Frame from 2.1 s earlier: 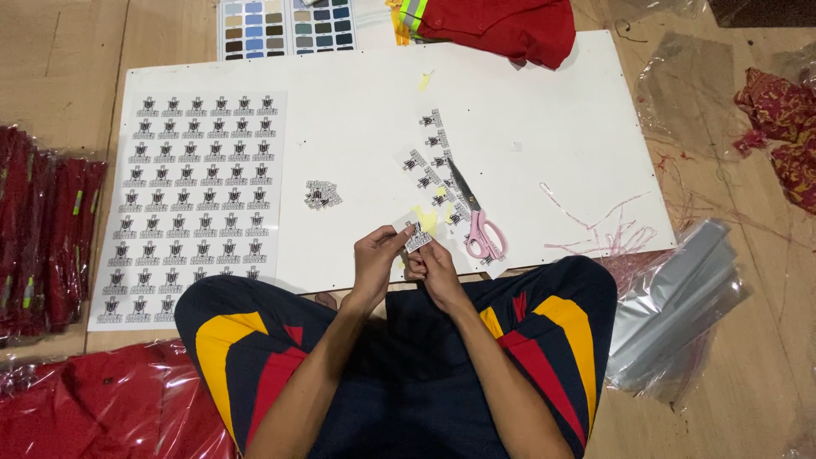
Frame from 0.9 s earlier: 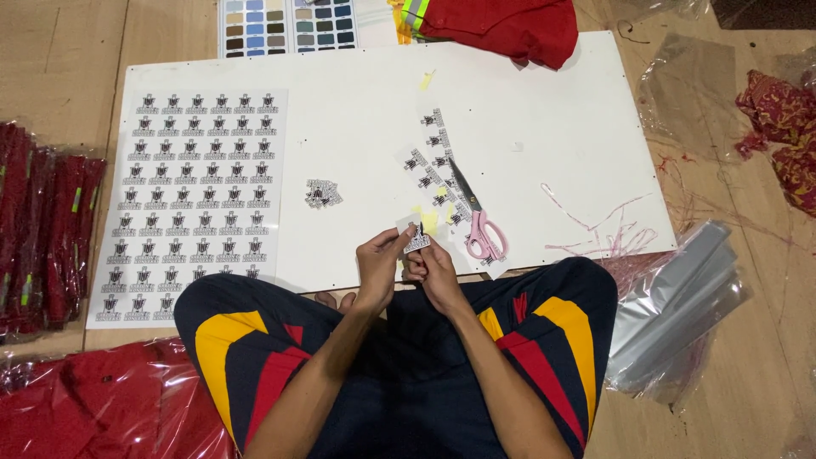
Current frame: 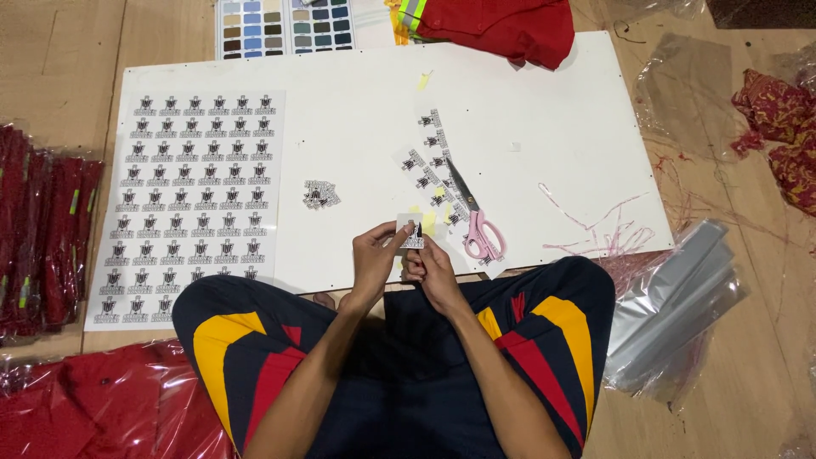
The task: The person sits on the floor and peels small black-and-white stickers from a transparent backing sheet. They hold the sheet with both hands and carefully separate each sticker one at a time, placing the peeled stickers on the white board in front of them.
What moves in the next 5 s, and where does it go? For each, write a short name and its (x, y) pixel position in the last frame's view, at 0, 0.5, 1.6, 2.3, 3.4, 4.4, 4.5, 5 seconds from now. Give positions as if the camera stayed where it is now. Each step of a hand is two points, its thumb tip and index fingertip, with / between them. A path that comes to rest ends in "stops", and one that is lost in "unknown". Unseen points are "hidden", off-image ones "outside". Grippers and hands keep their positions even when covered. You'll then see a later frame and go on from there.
small logo sticker on clear film: (411, 232) (412, 232) (409, 238) (406, 242) (401, 218) stops
left hand: (415, 227)/(411, 221) (414, 229)/(412, 223) (411, 236)/(408, 234) (415, 241)/(413, 234) (399, 223)/(392, 217) stops

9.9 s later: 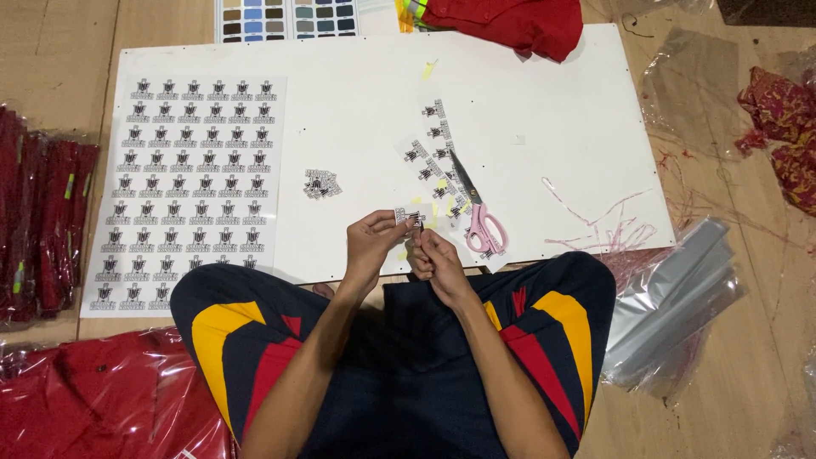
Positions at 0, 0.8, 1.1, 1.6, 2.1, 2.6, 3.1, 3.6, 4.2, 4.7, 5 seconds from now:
small logo sticker on clear film: (411, 218) (412, 230) (414, 230) (417, 232) (420, 234) (415, 234) (418, 234) stops

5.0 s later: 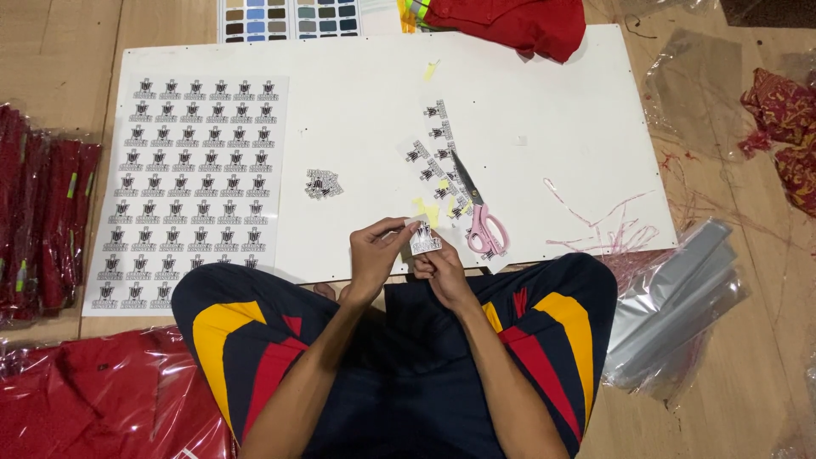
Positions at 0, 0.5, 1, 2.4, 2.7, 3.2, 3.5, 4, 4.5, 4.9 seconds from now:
small logo sticker on clear film: (425, 236) (424, 236) (421, 236) (416, 239) (417, 239) (417, 239) (417, 239) (416, 239) (411, 233) (406, 227)

